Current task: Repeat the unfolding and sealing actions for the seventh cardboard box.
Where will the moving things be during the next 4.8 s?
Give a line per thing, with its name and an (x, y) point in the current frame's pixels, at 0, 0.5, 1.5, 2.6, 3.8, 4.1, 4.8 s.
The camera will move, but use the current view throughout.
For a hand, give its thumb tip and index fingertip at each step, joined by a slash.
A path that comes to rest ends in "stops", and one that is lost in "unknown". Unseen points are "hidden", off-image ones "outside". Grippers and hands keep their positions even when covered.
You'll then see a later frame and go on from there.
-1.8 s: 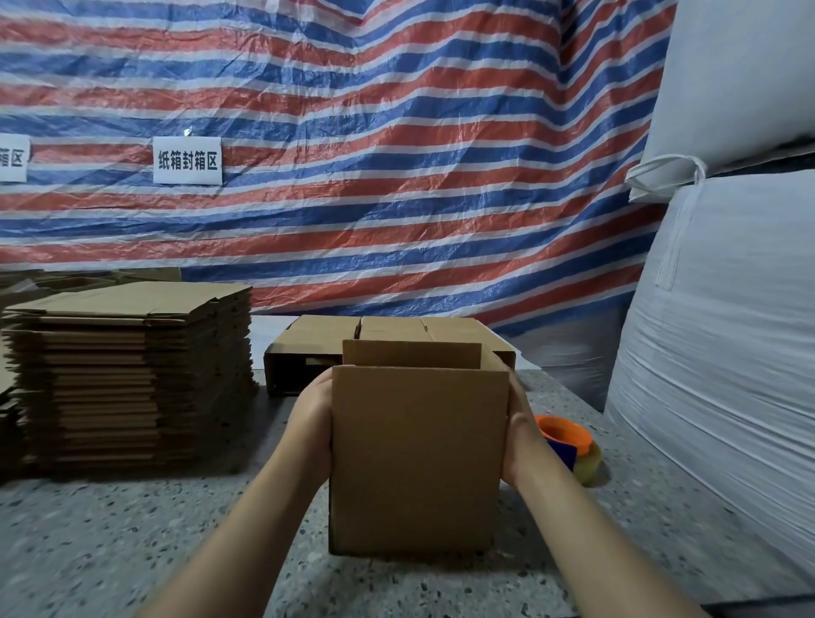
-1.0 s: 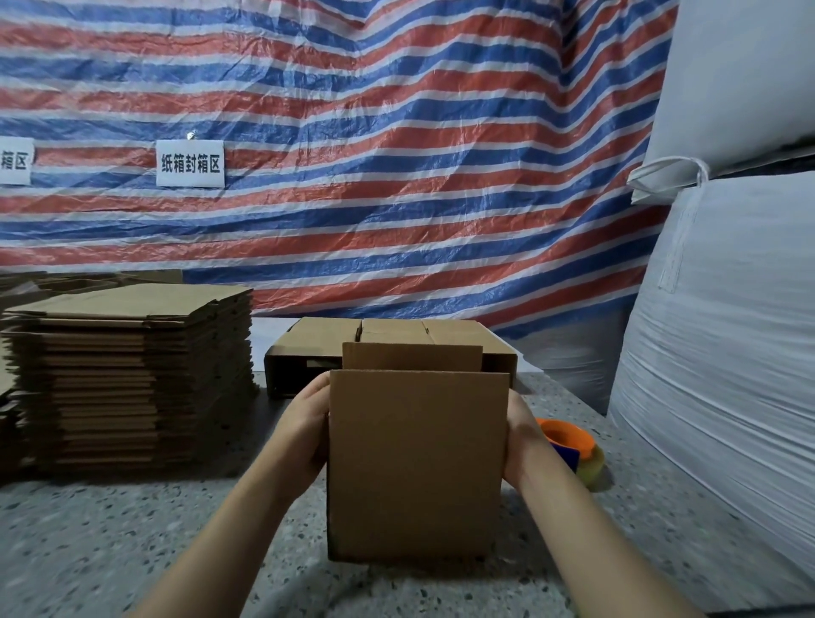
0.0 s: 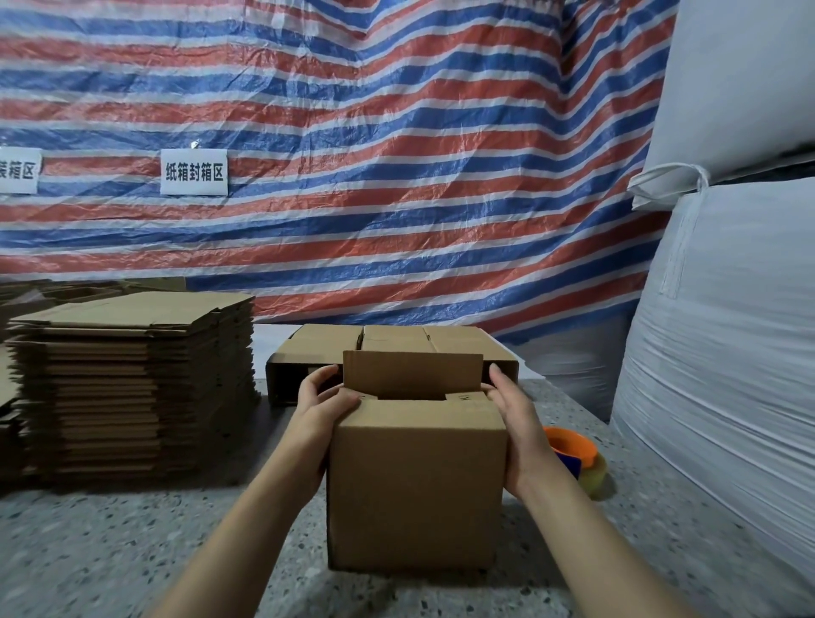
orange and blue tape dispenser: (573, 460) (573, 460) (573, 460) (536, 387) (459, 349) (488, 350) (457, 359)
left hand: (360, 389)/(340, 362) (360, 392)/(354, 351) (483, 444)/(468, 383) (479, 430)/(465, 388) (377, 343)/(389, 341) (354, 355)/(366, 351) (324, 368)/(329, 389)
right hand: (485, 367)/(446, 388) (476, 387)/(462, 368) (470, 392)/(468, 401) (518, 373)/(535, 398) (424, 310)/(442, 331) (446, 311)/(467, 334) (406, 330)/(439, 349)

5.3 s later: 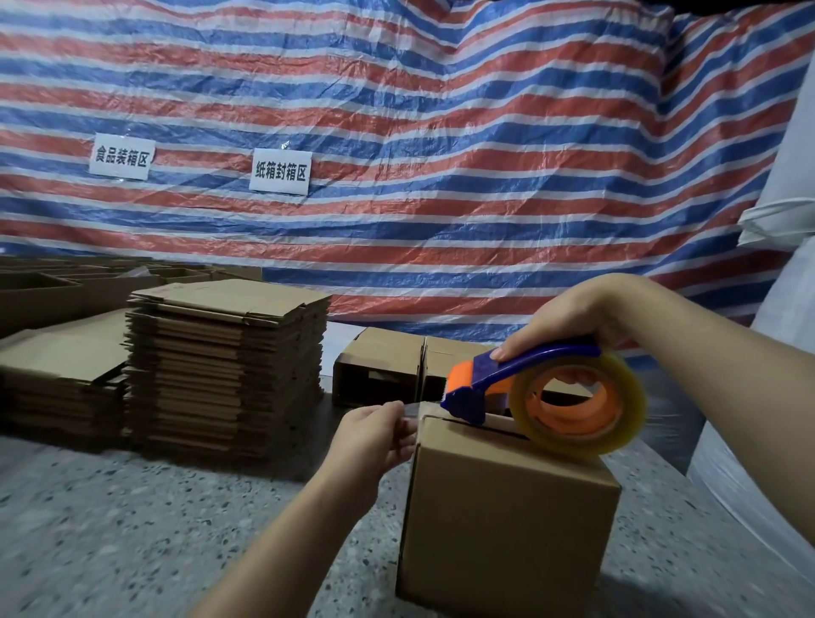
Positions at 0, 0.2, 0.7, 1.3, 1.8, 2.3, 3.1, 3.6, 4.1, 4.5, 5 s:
orange and blue tape dispenser: (555, 394) (555, 395) (556, 393) (554, 396) (553, 395) (554, 395) (553, 397) (554, 396) (571, 395) (624, 413) (623, 411)
left hand: (402, 409)/(411, 414) (402, 402)/(411, 416) (407, 405)/(415, 421) (418, 412)/(419, 445) (416, 411)/(416, 440) (415, 411)/(416, 450) (442, 430)/(421, 393) (465, 438)/(445, 385) (458, 446)/(447, 398) (469, 443)/(451, 403) (528, 480)/(490, 400)
right hand: (493, 364)/(525, 377) (493, 361)/(525, 381) (493, 362)/(524, 381) (494, 361)/(520, 381) (493, 363)/(517, 377) (495, 362)/(517, 379) (491, 359)/(518, 378) (490, 359)/(515, 378) (510, 360)/(547, 384) (560, 382)/(586, 401) (553, 385)/(582, 401)

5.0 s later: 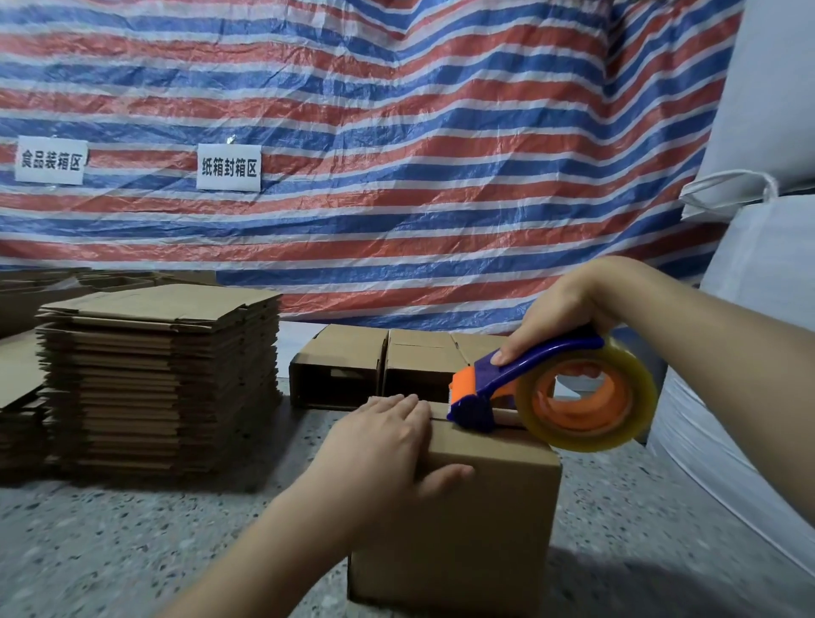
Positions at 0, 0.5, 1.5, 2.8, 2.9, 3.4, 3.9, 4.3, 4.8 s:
orange and blue tape dispenser: (563, 389) (616, 399) (635, 409) (722, 421) (703, 436) (629, 489) (585, 490) (614, 503) (614, 503)
left hand: (471, 468)/(436, 390) (469, 466)/(436, 403) (530, 480)/(487, 402) (577, 486)/(537, 406) (578, 487)/(542, 405) (580, 486)/(547, 417) (578, 489)/(552, 414) (573, 484)/(551, 415) (575, 483)/(556, 407)
right hand: (495, 368)/(529, 382) (556, 373)/(579, 389) (572, 374)/(599, 398) (653, 397)/(680, 414) (629, 418)/(670, 431) (578, 486)/(615, 470) (548, 473)/(592, 500) (557, 418)/(551, 478) (537, 440)/(513, 460)

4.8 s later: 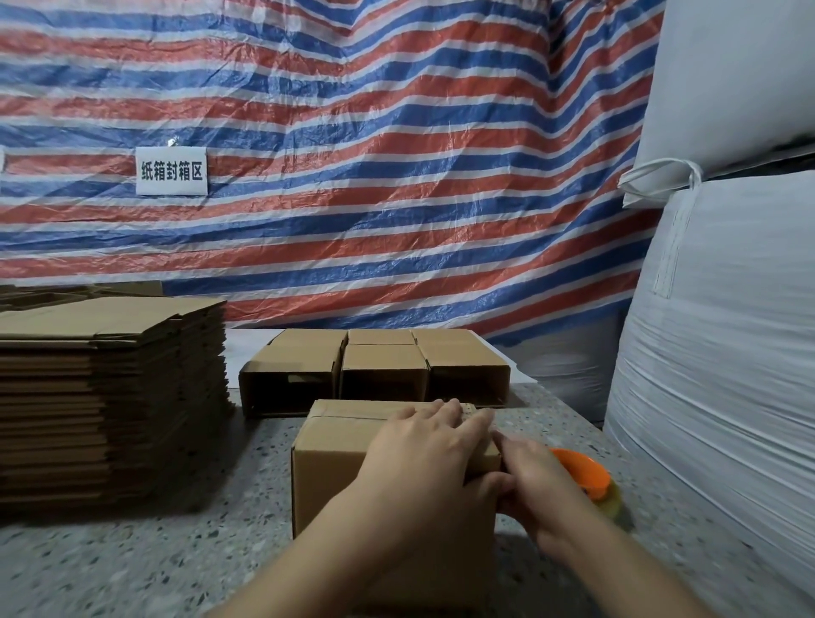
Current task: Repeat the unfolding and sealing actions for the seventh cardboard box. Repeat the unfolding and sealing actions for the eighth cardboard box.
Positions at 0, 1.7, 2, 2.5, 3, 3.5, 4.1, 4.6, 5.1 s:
brown cardboard box: (395, 507) (391, 500) (389, 510) (354, 477) (343, 512) (281, 408) (268, 405) (244, 413) (244, 413)
left hand: (510, 468)/(493, 396) (465, 397)/(464, 364) (303, 421)/(293, 385) (295, 400)/(299, 414) (256, 440)/(265, 462) (230, 391)/(240, 394) (218, 395)/(211, 392) (211, 310)/(198, 280) (162, 337)/(145, 334)
right hand: (480, 429)/(459, 451) (479, 446)/(475, 419) (464, 473)/(477, 415) (424, 384)/(426, 422) (427, 442)/(420, 477) (341, 389)/(325, 392) (318, 396)/(304, 403) (341, 335)/(330, 356) (343, 331)/(339, 344)

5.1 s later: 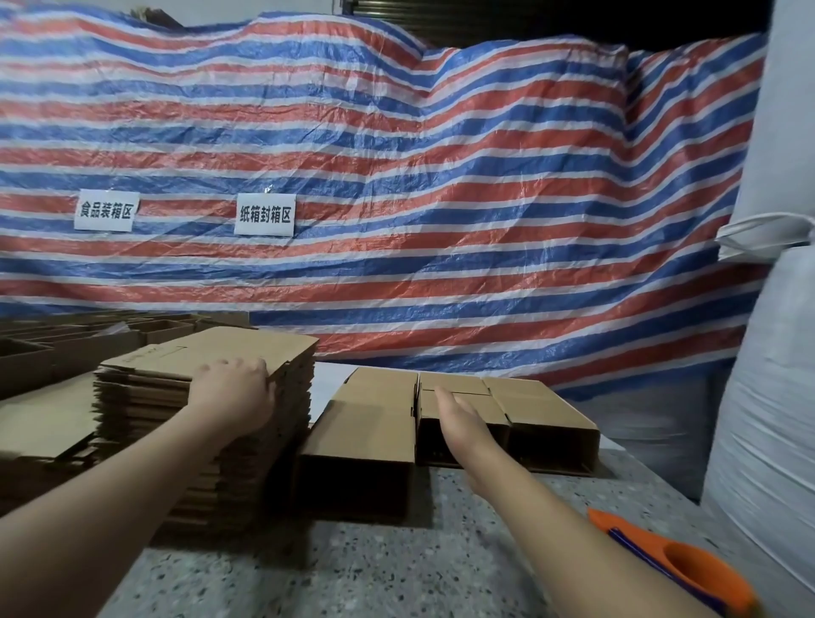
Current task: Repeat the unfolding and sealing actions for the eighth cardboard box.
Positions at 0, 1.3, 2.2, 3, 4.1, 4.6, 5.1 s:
brown cardboard box: (214, 352) (462, 383) (467, 540) (488, 570) (499, 565) stops
left hand: (274, 376)/(258, 371) (384, 256)/(385, 283) (401, 413)/(399, 436) (408, 424)/(444, 431) (391, 428)/(439, 458) unknown
right hand: (441, 384)/(432, 395) (567, 279)/(551, 305) (559, 427)/(551, 444) (580, 423)/(538, 436) (574, 446)/(543, 481) unknown

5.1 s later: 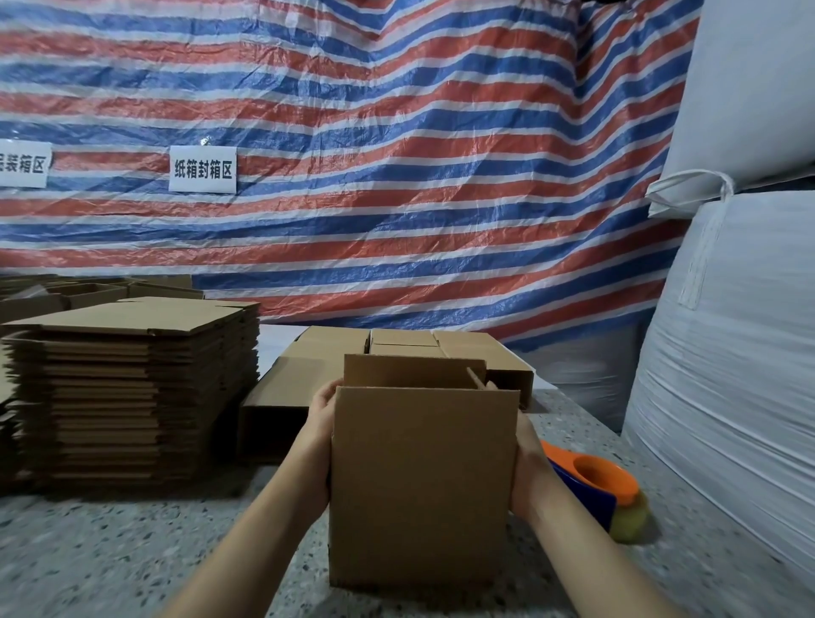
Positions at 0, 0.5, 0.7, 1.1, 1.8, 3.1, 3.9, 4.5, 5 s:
orange and blue tape dispenser: (593, 489) (593, 489) (593, 489) (593, 489) (593, 489) (593, 489) (558, 476) (519, 337) (452, 352)
brown cardboard box: (422, 475) (421, 476) (421, 476) (421, 477) (419, 488) stops
left hand: (362, 394)/(356, 387) (362, 401)/(375, 396) (352, 379)/(374, 402) (343, 388)/(372, 401) (361, 402)/(354, 388) (463, 435)/(445, 399) (459, 439)/(445, 395) (454, 440)/(446, 387) (390, 357)/(420, 382)
right hand: (482, 399)/(459, 422) (480, 396)/(468, 425) (480, 397)/(469, 427) (480, 399)/(471, 425) (479, 396)/(448, 406) (477, 397)/(469, 409) (531, 473)/(567, 480) (516, 288)/(519, 335) (451, 303)/(463, 336)

